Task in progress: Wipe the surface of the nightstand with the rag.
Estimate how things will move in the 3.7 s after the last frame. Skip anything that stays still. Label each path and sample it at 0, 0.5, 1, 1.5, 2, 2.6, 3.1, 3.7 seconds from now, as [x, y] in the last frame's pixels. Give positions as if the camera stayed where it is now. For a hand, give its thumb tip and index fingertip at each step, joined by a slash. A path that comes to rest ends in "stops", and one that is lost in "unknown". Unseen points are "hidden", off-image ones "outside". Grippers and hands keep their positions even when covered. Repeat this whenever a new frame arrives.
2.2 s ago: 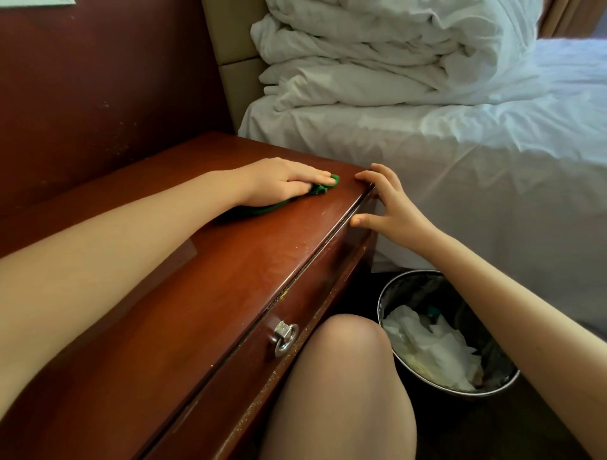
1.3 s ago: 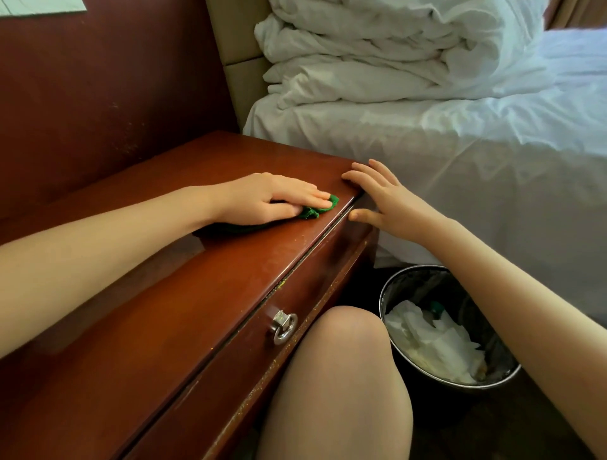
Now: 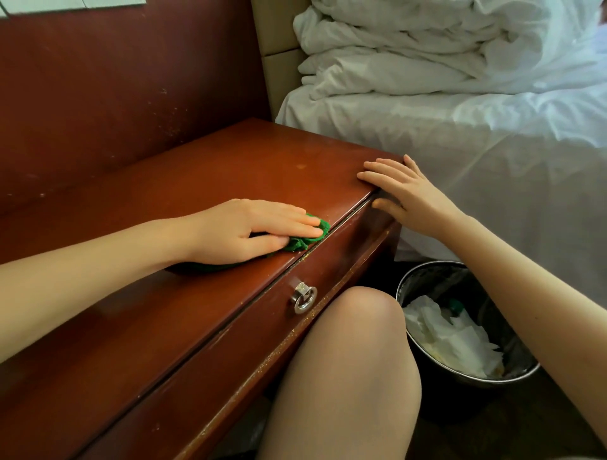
green rag: hidden [290, 207] [275, 224] [301, 230] [247, 181] [300, 212] [182, 243] [181, 175]
right hand: [370, 199]/[359, 173] [368, 199]/[359, 175] [348, 191]/[341, 172] [350, 180]/[337, 173] [352, 179]/[336, 173] [355, 173]/[335, 171] [291, 201]/[273, 182] [269, 192]/[260, 170]

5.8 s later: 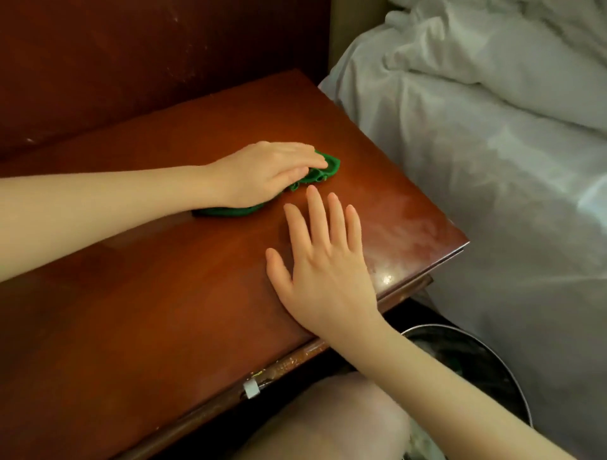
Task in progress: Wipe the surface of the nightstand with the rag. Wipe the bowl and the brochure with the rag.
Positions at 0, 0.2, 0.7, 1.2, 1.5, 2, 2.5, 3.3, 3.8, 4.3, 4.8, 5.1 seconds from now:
green rag: [294, 182] [300, 172] [223, 160] [161, 282] [18, 354] outside hidden hidden hidden hidden hidden hidden
left hand: [305, 163]/[323, 154] [295, 162]/[311, 145] [225, 140]/[228, 126] [153, 294]/[190, 267] [59, 338]/[92, 275] outside unknown
right hand: [273, 246]/[296, 212] [279, 236]/[298, 189] [282, 239]/[302, 230] [241, 287]/[276, 252] [62, 430]/[114, 358] outside/[13, 422] unknown

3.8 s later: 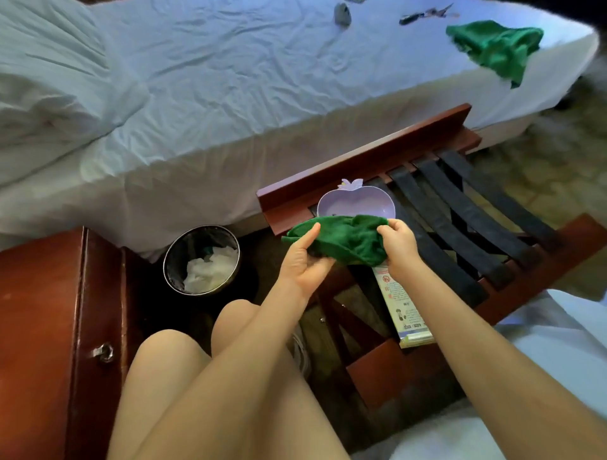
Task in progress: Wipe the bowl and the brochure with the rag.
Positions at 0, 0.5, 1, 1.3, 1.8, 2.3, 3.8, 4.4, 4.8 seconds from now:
green rag: [341, 238] [330, 231] [332, 220] [340, 226] [357, 341] [372, 368] [391, 301] [410, 308] [382, 317]
purple apple-shaped bowl: [356, 209] [358, 217] [382, 223] [373, 242] [341, 325] [361, 371] [389, 322] stops
left hand: [326, 229]/[334, 226] [325, 227]/[331, 219] [331, 217]/[339, 204] [347, 219]/[352, 199] [378, 354]/[367, 303] [387, 378]/[392, 346] [390, 332]/[391, 328] [414, 323]/[414, 306] [381, 334]/[374, 310]
right hand: [380, 229]/[376, 223] [390, 230]/[394, 225] [419, 210]/[417, 206] [417, 234]/[417, 221] [404, 333]/[402, 308] [415, 368]/[407, 349] [442, 321]/[433, 303] [442, 320]/[432, 302] [441, 316]/[432, 299]

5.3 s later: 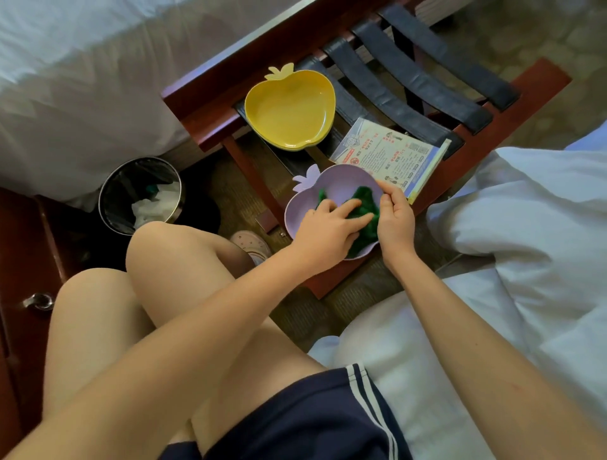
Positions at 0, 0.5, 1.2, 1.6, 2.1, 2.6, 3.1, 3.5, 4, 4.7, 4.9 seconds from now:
green rag: [356, 221] [337, 191] [311, 203] [326, 240] [346, 184] [356, 219] [333, 187] [350, 225] [333, 180] [354, 192] [353, 182]
purple apple-shaped bowl: [335, 212] [334, 213] [337, 209] [335, 210] [333, 209] [333, 210] [338, 205] [333, 206] [333, 203] [333, 199] [335, 194]
left hand: [352, 232]/[369, 218] [324, 220]/[332, 205] [303, 211]/[309, 195] [317, 238]/[329, 233] [328, 204]/[338, 196] [345, 232]/[363, 214] [320, 194]/[335, 168] [336, 229]/[357, 220] [318, 213]/[322, 197] [337, 205]/[355, 187] [340, 185]/[354, 172]
right hand: [384, 195]/[375, 183] [383, 196]/[373, 183] [385, 197]/[376, 181] [385, 196]/[376, 181] [384, 196]/[376, 182] [385, 195]/[381, 181] [387, 195]/[384, 178] [386, 196]/[380, 179] [386, 195]/[382, 179] [385, 194]/[382, 175] [388, 189]/[383, 168]

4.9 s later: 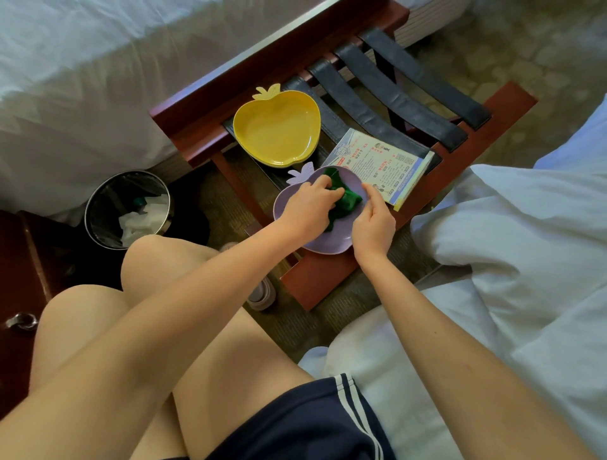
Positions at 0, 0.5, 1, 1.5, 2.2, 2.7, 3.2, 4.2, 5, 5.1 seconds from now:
green rag: [339, 197] [345, 176] [321, 156] [292, 152] [268, 145] [307, 204] [333, 217] [342, 235] [347, 212] [342, 229]
purple apple-shaped bowl: [322, 210] [357, 175] [364, 146] stops
yellow apple-shaped bowl: [277, 128] [277, 128] [277, 128] [277, 128] [287, 123] [309, 229] [311, 238] [320, 223] stops
left hand: [327, 201]/[340, 188] [336, 177]/[344, 158] [314, 156]/[316, 140] [285, 148]/[286, 136] [260, 141]/[263, 126] [297, 199]/[307, 176] [331, 222]/[339, 201] [331, 247]/[352, 233] [342, 222]/[356, 205] [333, 238]/[353, 228]
right hand: [372, 204]/[367, 184] [402, 172]/[400, 150] [405, 150]/[411, 129] [323, 131]/[331, 121] [330, 120]/[328, 113] [351, 219]/[341, 218] [359, 228]/[355, 209] [368, 209]/[360, 198] stops

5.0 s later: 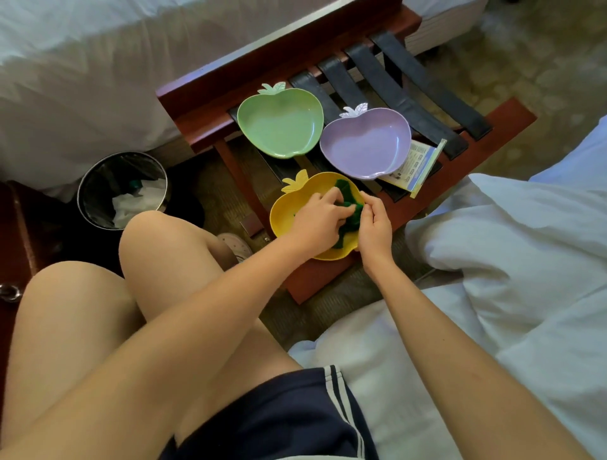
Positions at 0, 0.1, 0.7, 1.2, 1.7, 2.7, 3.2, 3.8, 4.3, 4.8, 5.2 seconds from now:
green rag: [346, 209] [340, 225] [326, 191] [321, 225] [339, 195] [298, 216] [336, 228] [325, 233] [343, 199] [307, 210] [336, 185]
left hand: [340, 217]/[355, 202] [331, 233]/[351, 224] [336, 204]/[332, 185] [307, 231]/[329, 222] [337, 207]/[346, 186] [291, 225]/[291, 224] [334, 233]/[347, 216] [308, 243]/[327, 231] [333, 208]/[346, 184] [306, 220]/[299, 201] [333, 194]/[338, 172]

